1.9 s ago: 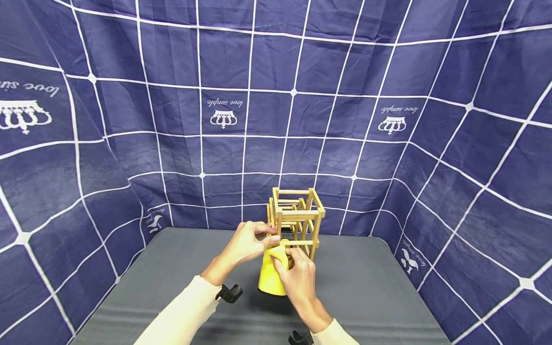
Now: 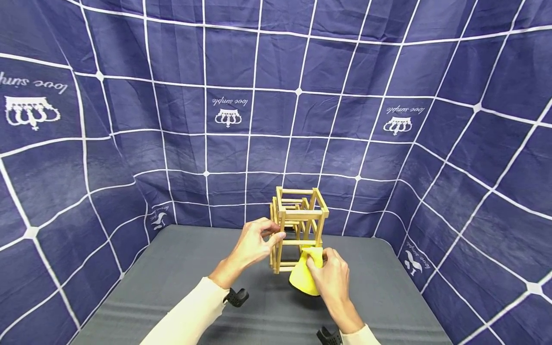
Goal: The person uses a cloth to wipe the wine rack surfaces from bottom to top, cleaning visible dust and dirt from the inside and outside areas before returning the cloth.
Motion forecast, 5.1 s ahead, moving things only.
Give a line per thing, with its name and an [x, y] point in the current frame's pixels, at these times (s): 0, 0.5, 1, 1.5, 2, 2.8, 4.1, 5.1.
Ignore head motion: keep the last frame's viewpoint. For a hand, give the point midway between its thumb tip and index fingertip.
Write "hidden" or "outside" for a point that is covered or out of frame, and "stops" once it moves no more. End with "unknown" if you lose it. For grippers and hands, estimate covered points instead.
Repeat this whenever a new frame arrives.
yellow cleaning cloth: [305, 272] [306, 270] [326, 252] [314, 239] [310, 252] [285, 248] [299, 245] [303, 253]
left hand: [280, 237] [279, 236] [281, 226] [283, 210] [284, 211] [279, 209] stops
right hand: [313, 263] [314, 262] [335, 244] [323, 227] [321, 240] [290, 235] [301, 233] [302, 241]

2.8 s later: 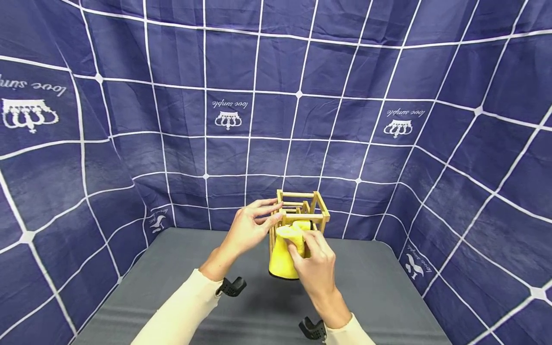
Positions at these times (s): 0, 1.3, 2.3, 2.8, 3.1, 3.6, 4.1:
yellow cleaning cloth: [285, 252] [300, 249] [304, 257] [337, 206] [301, 220] [296, 219] [305, 216]
right hand: [291, 238] [302, 237] [303, 244] [336, 207] [298, 218] [291, 219] [300, 219]

